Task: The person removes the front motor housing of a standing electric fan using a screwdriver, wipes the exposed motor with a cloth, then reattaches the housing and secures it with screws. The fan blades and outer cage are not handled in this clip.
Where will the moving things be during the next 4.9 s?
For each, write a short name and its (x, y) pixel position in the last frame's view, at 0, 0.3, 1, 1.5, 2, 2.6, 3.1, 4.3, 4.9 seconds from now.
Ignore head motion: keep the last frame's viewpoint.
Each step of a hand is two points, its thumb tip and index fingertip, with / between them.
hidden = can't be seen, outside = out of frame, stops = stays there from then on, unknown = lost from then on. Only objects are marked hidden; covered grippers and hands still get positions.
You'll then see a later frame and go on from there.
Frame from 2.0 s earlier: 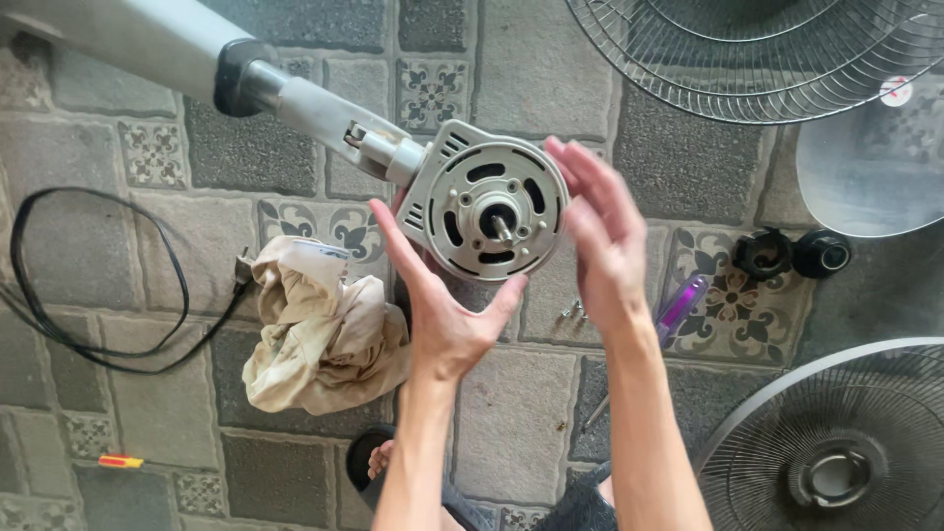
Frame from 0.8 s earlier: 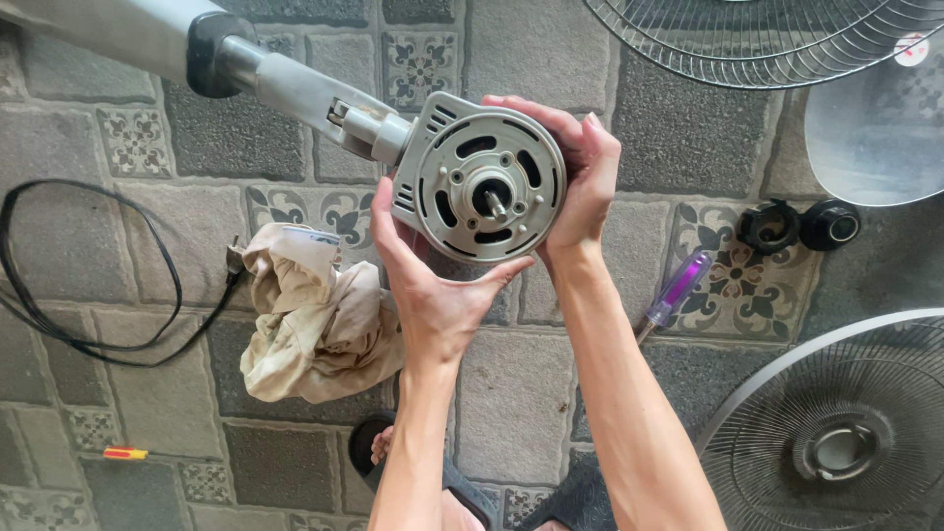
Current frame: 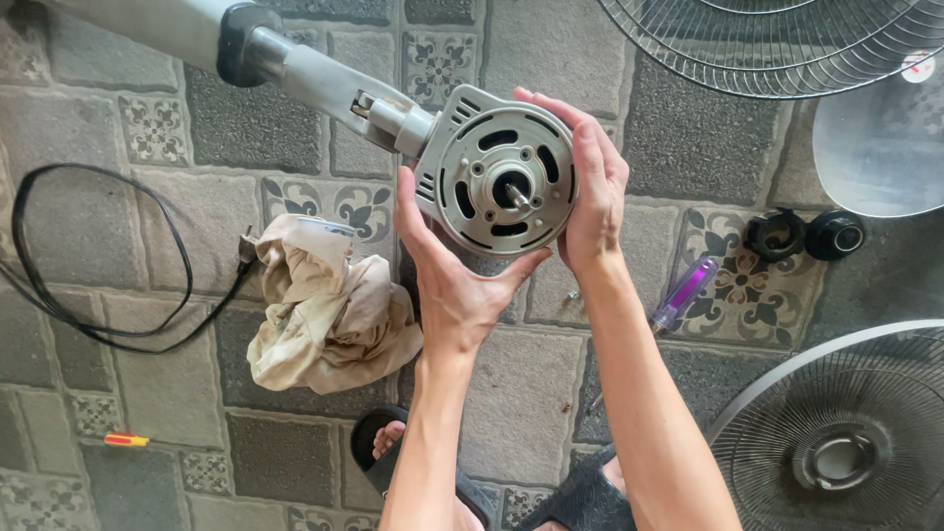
grey front motor housing: (504, 180) (501, 180) (504, 180) (502, 179) (504, 179) (503, 179) (497, 174) (497, 193) (487, 192)
small metal screw: hidden hidden hidden hidden hidden hidden (578, 301) (583, 240) (529, 210)
left hand: (548, 255)/(399, 175) (546, 255)/(398, 175) (547, 256)/(399, 175) (545, 258)/(398, 174) (547, 258)/(400, 175) (545, 259)/(402, 176) (543, 257)/(397, 177) (546, 266)/(392, 185) (539, 266)/(381, 184)
right hand: (588, 126)/(540, 102) (582, 128)/(541, 100) (579, 128)/(540, 101) (579, 124)/(539, 103) (580, 128)/(541, 104) (582, 128)/(542, 104) (711, 163)/(705, 132) (587, 265)/(593, 250) (532, 223)/(534, 205)

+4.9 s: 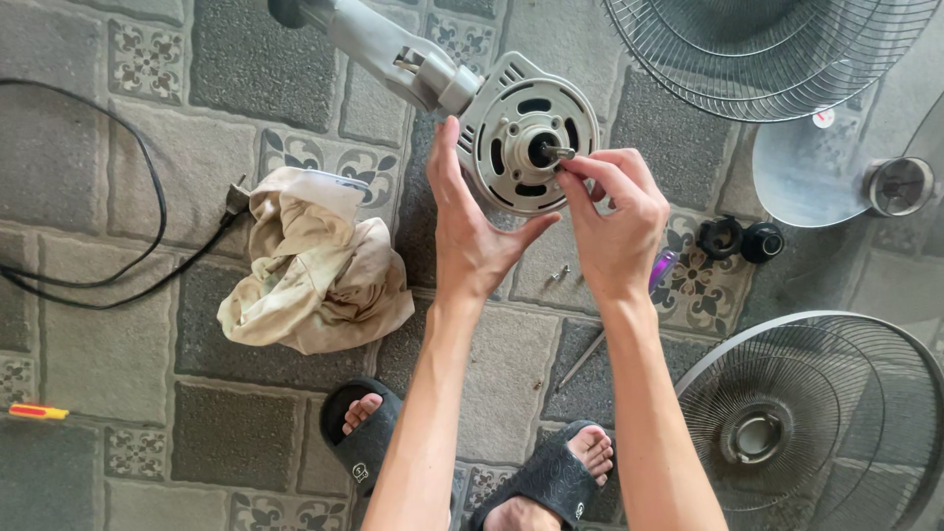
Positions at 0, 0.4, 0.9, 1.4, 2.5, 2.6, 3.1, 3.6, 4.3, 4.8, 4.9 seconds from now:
grey front motor housing: (533, 143) (532, 145) (532, 144) (532, 144) (531, 131) (529, 130) (536, 129) (527, 142) (552, 141) stops
left hand: (560, 219)/(444, 123) (558, 219)/(444, 124) (562, 220)/(444, 124) (562, 219)/(446, 124) (493, 177)/(427, 124) (464, 169)/(430, 125) (454, 163)/(444, 130) (451, 138)/(449, 136) (577, 73)/(558, 67) (587, 92)/(579, 72) (579, 91)/(578, 73)
right hand: (561, 178)/(569, 159) (561, 174)/(569, 151) (560, 173)/(571, 162) (561, 175)/(570, 162) (568, 165)/(577, 154) (574, 167)/(584, 157) (588, 173)/(605, 161) (574, 188)/(585, 171) (573, 168)/(586, 155) (567, 185)/(578, 167) (564, 190)/(576, 172)

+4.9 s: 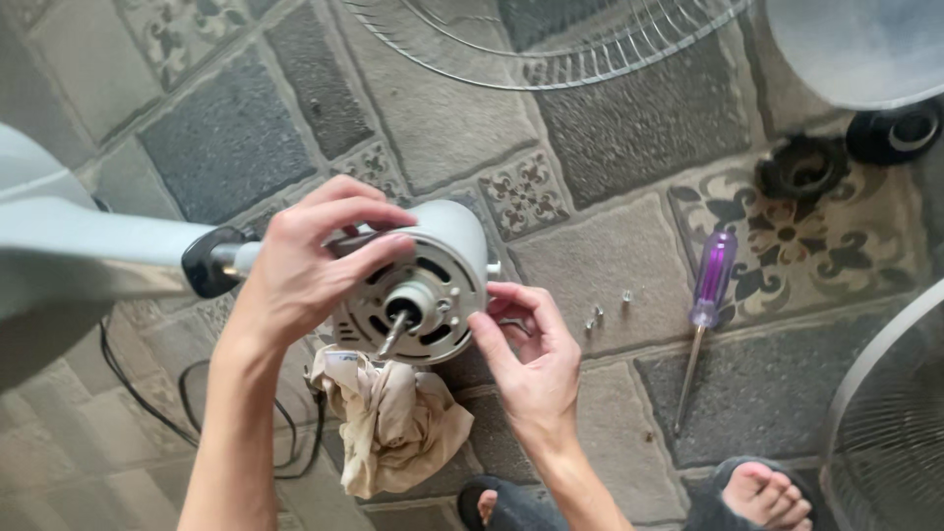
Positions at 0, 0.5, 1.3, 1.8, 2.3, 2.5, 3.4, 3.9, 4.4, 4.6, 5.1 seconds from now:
grey front motor housing: (415, 295) (405, 278) (413, 288) (412, 294) (420, 309) (441, 281) (430, 284) (424, 279) stops
small metal screw: hidden hidden hidden hidden hidden hidden (458, 304) (479, 265) (478, 257) stops
left hand: (402, 245)/(403, 218) (387, 220)/(398, 198) (387, 201)/(388, 200) (413, 216)/(411, 202) (344, 243)/(343, 233) (313, 325)/(297, 314) (447, 340)/(453, 345) (444, 337)/(453, 341) (448, 329)/(456, 338) stops
right hand: (473, 322)/(490, 285) (454, 322)/(476, 297) (455, 360)/(480, 334) (454, 335)/(490, 287) (489, 318)/(502, 268) (488, 315)/(490, 271) (473, 307)/(459, 296) (486, 269)/(482, 257) (487, 264)/(485, 255) stops

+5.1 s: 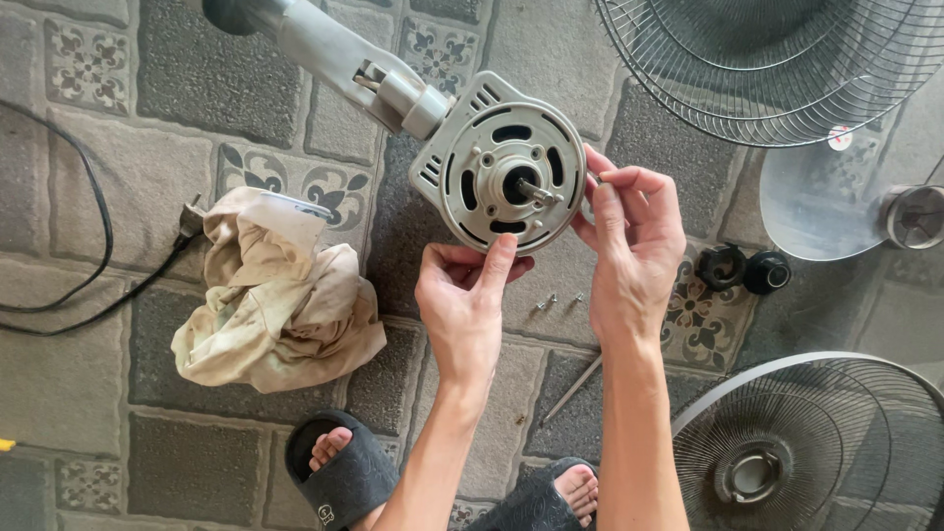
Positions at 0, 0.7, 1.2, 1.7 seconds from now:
left hand: (506, 239)/(486, 255) (505, 232)/(487, 253) (533, 244)/(429, 223) (561, 253)/(425, 145)

